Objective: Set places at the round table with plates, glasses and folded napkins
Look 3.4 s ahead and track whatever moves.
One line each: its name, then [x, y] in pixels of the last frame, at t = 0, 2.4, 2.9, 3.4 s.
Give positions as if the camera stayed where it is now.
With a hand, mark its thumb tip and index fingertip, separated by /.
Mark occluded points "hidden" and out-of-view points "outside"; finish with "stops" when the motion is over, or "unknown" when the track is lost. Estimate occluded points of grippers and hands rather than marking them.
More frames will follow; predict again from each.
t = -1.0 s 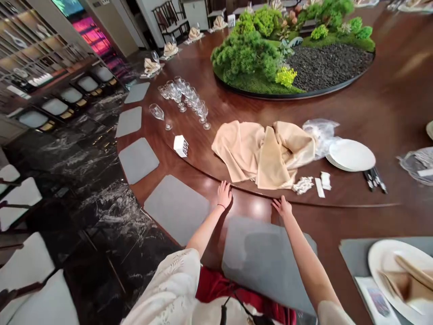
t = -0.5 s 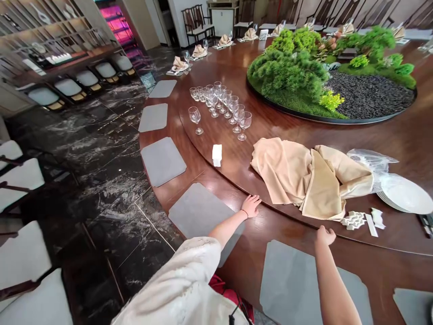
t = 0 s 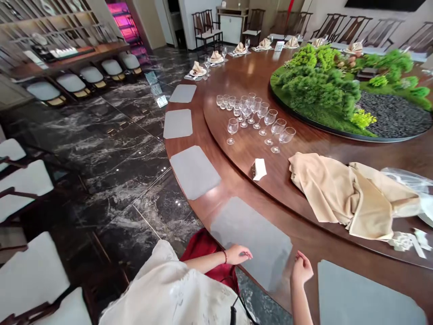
stemmed wine glass: [232, 130] [219, 128] [198, 93] [197, 90]
small glass tumbler: hidden [189, 109] [170, 103] [173, 99]
left hand: [247, 257]/[252, 259] [192, 118]/[194, 113] [172, 112]/[174, 109] [175, 107]/[176, 104]

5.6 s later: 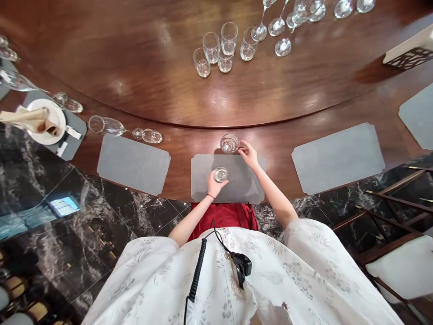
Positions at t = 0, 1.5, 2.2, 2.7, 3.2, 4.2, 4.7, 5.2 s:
stemmed wine glass: [230, 144] [222, 139] stops
stemmed wine glass: hidden outside outside outside outside outside outside [390, 76]
small glass tumbler: [221, 174] [247, 141] stops
small glass tumbler: hidden [211, 67] [260, 119] [310, 190] [364, 152] [354, 112] stops
small glass tumbler: hidden [249, 39] [249, 39] [249, 39] [249, 39] [249, 39] [239, 43] [290, 110]
left hand: [231, 180]/[224, 169] [220, 71]/[208, 62] [273, 122]/[258, 118] [318, 194]/[290, 174] [369, 160]/[345, 141] [257, 80]/[243, 77] [243, 60]/[230, 56] [288, 113]/[272, 113]
right hand: [239, 150]/[240, 142] [320, 124]/[311, 128] [325, 127]/[329, 125] [305, 200]/[303, 176] [355, 162]/[349, 147] [359, 95]/[359, 92] outside/[278, 1] unknown

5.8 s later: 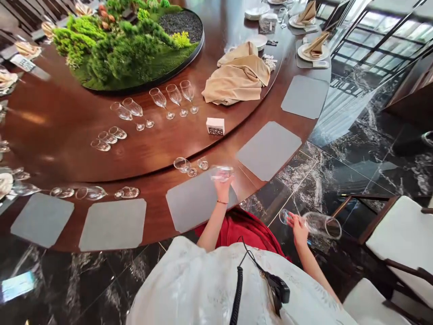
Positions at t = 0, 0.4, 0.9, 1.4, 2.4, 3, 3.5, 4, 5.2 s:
wooden turntable with garden centerpiece: [139, 81] [139, 81] [139, 81] [139, 81] [139, 81] [139, 81] [139, 81] [197, 51] [171, 66]
stemmed wine glass: [315, 224] [345, 199] [260, 125] [247, 122] stops
small glass tumbler: [222, 173] [273, 168] [253, 150] [244, 162] [258, 118] stops
left hand: [231, 174]/[221, 172] [279, 172]/[268, 169] [262, 154]/[251, 158] [245, 162]/[239, 172] [261, 124]/[249, 122] [266, 146]/[263, 149] [250, 148]/[245, 155] [213, 124]/[212, 128] [223, 130]/[220, 133]
right hand: [291, 212]/[289, 214] [318, 192]/[316, 196] [252, 130]/[253, 133] [244, 130]/[242, 131] [295, 117]/[292, 121] [265, 100]/[265, 106] [245, 103]/[247, 104] [255, 103]/[254, 108] [274, 83]/[268, 87]

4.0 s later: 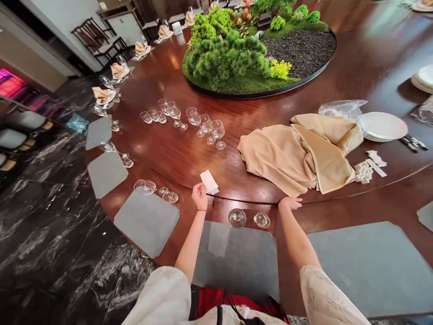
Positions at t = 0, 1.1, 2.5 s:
wooden turntable with garden centerpiece: [260, 104] [220, 102] [220, 102]
stemmed wine glass: [218, 133] [218, 133] [254, 144]
left hand: [203, 184]/[203, 184] [201, 200]/[198, 199] [198, 200]/[197, 199]
right hand: [294, 196]/[291, 196] [336, 207]/[327, 200] [250, 151]/[251, 150]

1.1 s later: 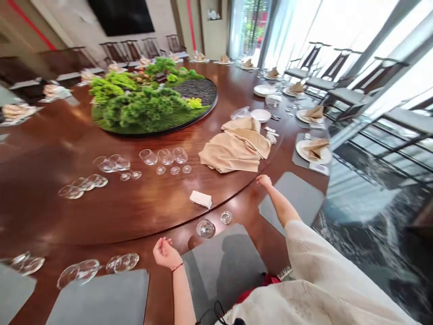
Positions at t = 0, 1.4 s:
stemmed wine glass: [181, 159] [191, 164]
right hand: [262, 180]/[257, 179] [193, 171]/[194, 170]

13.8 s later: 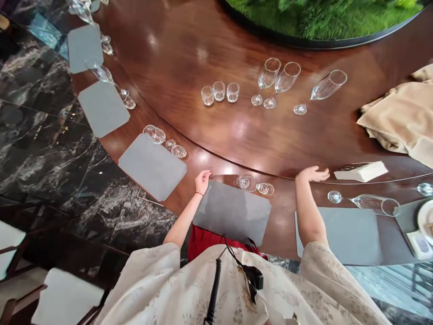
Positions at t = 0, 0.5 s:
left hand: [208, 172]/[210, 172] [218, 113]/[203, 100]
right hand: [308, 157]/[292, 158] [238, 110]/[248, 97]

